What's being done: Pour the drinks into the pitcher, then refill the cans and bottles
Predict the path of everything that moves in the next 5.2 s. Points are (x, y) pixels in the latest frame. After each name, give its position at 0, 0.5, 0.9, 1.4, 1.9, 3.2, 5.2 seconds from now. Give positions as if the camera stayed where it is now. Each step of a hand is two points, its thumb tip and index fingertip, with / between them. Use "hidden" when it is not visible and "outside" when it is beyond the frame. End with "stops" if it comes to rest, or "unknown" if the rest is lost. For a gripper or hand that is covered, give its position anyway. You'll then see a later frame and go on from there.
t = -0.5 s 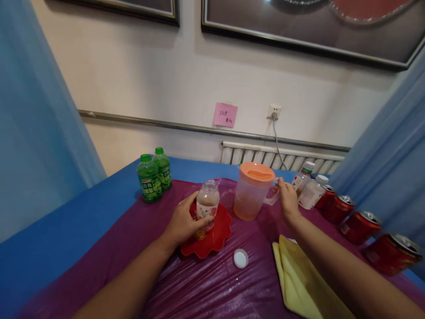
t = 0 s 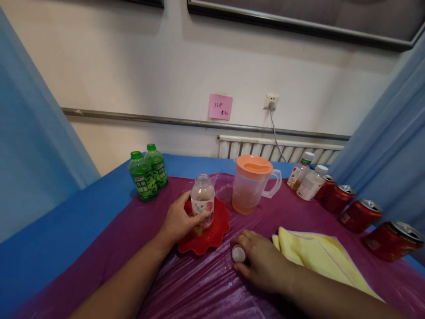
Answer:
clear bottle with white and pink label: (203, 202) (204, 205) (211, 212) (212, 217) (214, 219) (211, 216) (324, 196)
white bottle cap: (238, 254) (233, 224) (228, 197) (231, 205) (233, 209) (228, 204) (337, 180)
left hand: (208, 212)/(200, 193) (209, 219)/(203, 194) (211, 226)/(214, 200) (213, 229)/(218, 204) (215, 232)/(218, 206) (212, 229)/(215, 203) (193, 200)/(193, 190)

